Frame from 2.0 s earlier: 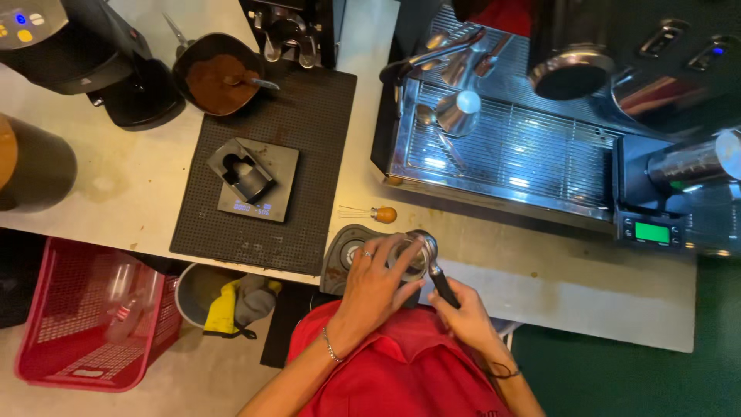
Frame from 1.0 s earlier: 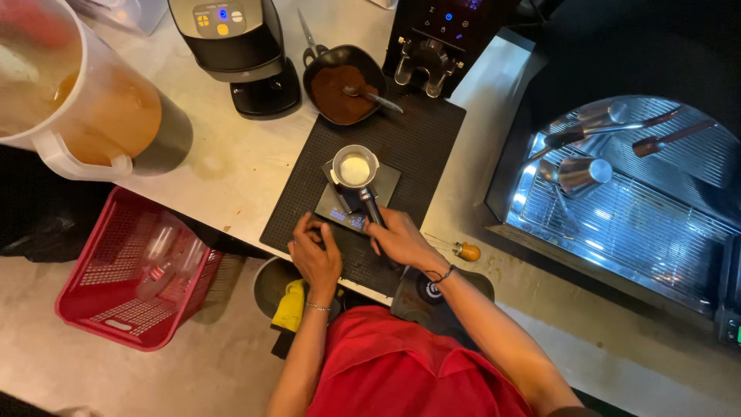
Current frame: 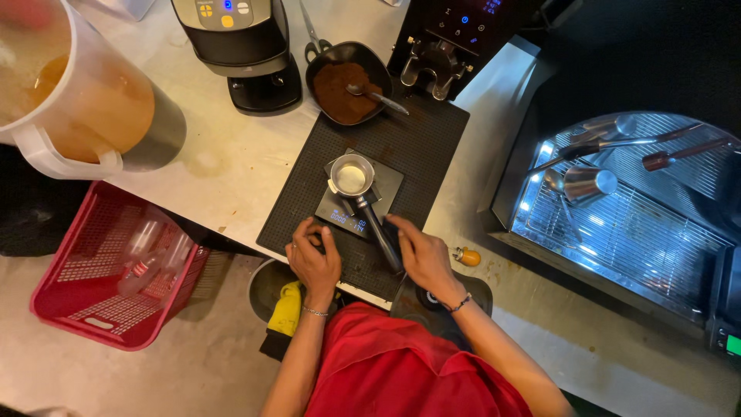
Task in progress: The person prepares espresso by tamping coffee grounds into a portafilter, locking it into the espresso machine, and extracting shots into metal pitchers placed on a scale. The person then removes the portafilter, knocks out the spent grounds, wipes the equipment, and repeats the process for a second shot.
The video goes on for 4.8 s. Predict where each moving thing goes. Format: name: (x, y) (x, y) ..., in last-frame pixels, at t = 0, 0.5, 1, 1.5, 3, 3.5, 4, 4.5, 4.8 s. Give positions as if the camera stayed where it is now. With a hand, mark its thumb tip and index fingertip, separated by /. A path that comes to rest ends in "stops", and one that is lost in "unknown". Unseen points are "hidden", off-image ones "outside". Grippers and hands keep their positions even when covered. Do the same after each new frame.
steel portafilter with black handle: (364, 205) (364, 205) (364, 205) (364, 205) (426, 94) (426, 95) (425, 95) (429, 106) (429, 106)
right hand: (403, 237)/(389, 222) (404, 260)/(387, 236) (410, 241)/(405, 219) (408, 227)/(400, 215) (403, 130)/(402, 143) (402, 131)/(404, 142) (406, 134)/(413, 142) (420, 224)/(436, 195) (447, 287)/(437, 313)

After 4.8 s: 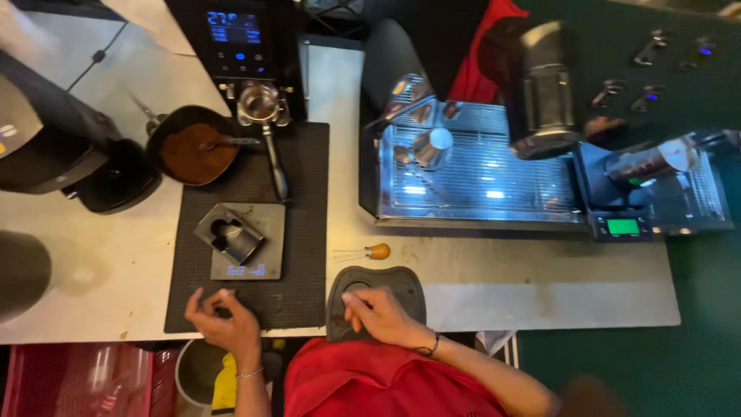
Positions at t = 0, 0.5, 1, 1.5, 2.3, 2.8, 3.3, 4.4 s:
left hand: (219, 292)/(201, 292) (485, 351)/(477, 312) (496, 311)/(496, 299) (511, 336)/(509, 311) (505, 324)/(512, 302) (500, 333)/(507, 306) (510, 326)/(510, 308) (506, 316)/(512, 305)
right hand: (344, 296)/(348, 323) (404, 306)/(380, 317) (500, 344)/(489, 335) (515, 337)/(524, 296) (515, 336)/(520, 305) (514, 340)/(518, 304) (524, 336)/(521, 303) (538, 314)/(533, 294)

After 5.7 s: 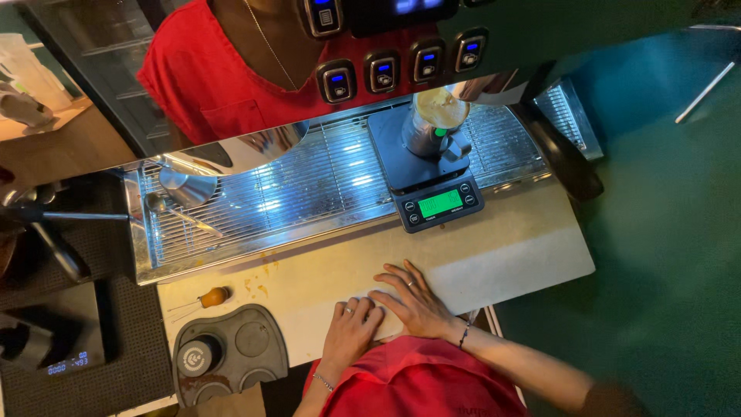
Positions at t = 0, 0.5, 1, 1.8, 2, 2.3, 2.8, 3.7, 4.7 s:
left hand: (392, 323)/(373, 314) (373, 313)/(374, 312) stops
right hand: (380, 318)/(372, 294) (389, 308)/(373, 294) (383, 313)/(372, 294) (388, 308)/(373, 294) (389, 306)/(373, 294) (383, 311)/(373, 294) (389, 305)/(373, 294) stops

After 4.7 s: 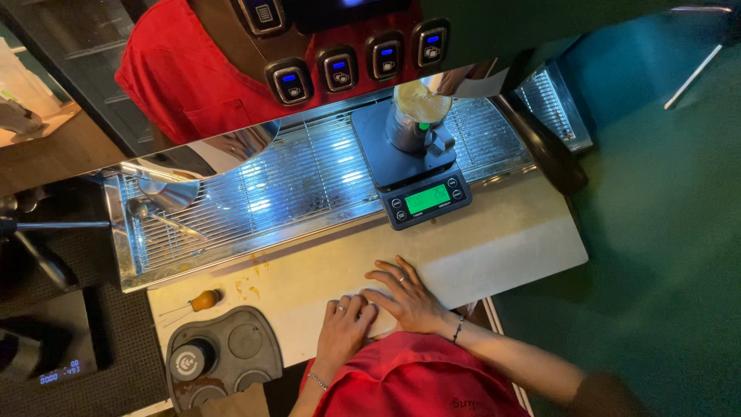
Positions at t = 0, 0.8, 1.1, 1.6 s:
left hand: (363, 311)/(367, 311) (382, 319)/(367, 311) (368, 309)/(366, 313) (365, 311)/(367, 308)

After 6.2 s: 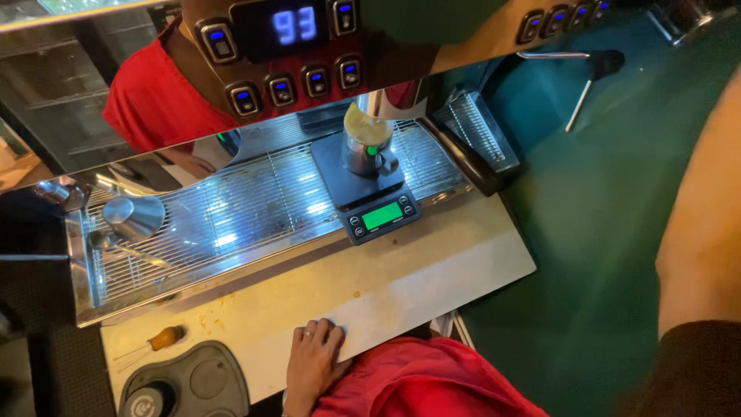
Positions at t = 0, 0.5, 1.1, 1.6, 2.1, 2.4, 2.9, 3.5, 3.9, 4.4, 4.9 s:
steel measuring pitcher with handle: (367, 141) (367, 141) (367, 141) (373, 146) (372, 145) (367, 157) (327, 224) (40, 379) outside outside outside
black scale with green display: (362, 185) (362, 185) (362, 185) (367, 188) (346, 201) (304, 213) (260, 234) stops
left hand: (351, 358)/(338, 337) (351, 358)/(338, 336) (357, 310)/(362, 305) (369, 234)/(375, 230) (344, 254)/(350, 245) (293, 267)/(302, 262) (226, 315)/(244, 301) outside outside outside outside

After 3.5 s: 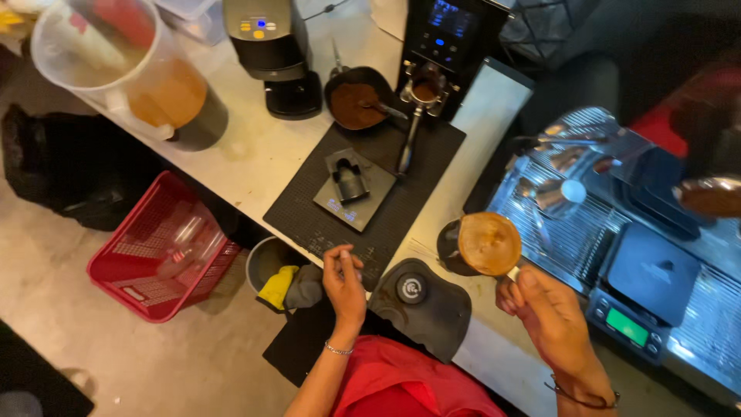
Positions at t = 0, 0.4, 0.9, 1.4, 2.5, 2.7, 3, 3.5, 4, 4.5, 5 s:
steel measuring pitcher with handle: (479, 244) (333, 180) (176, 51) (109, 13) outside outside (73, 2) (126, 9) (482, 271) (690, 297) (674, 283)
left hand: (345, 254)/(352, 253) (285, 228)/(288, 223) (299, 210)/(297, 204) (302, 210)/(301, 206) (305, 211)/(302, 206) (306, 211)/(302, 207) (306, 211)/(302, 207) (311, 210)/(307, 206) (308, 216)/(300, 214) (314, 212)/(305, 212) (337, 217)/(329, 213)
right hand: (527, 275)/(522, 309) (368, 186)/(380, 218) (190, 34)/(217, 68) outside/(142, 10) (117, 28)/(134, 19) outside (106, 22)/(118, 18) outside/(174, 22) (524, 294)/(516, 329) (716, 337)/(682, 345) (699, 353)/(718, 349)

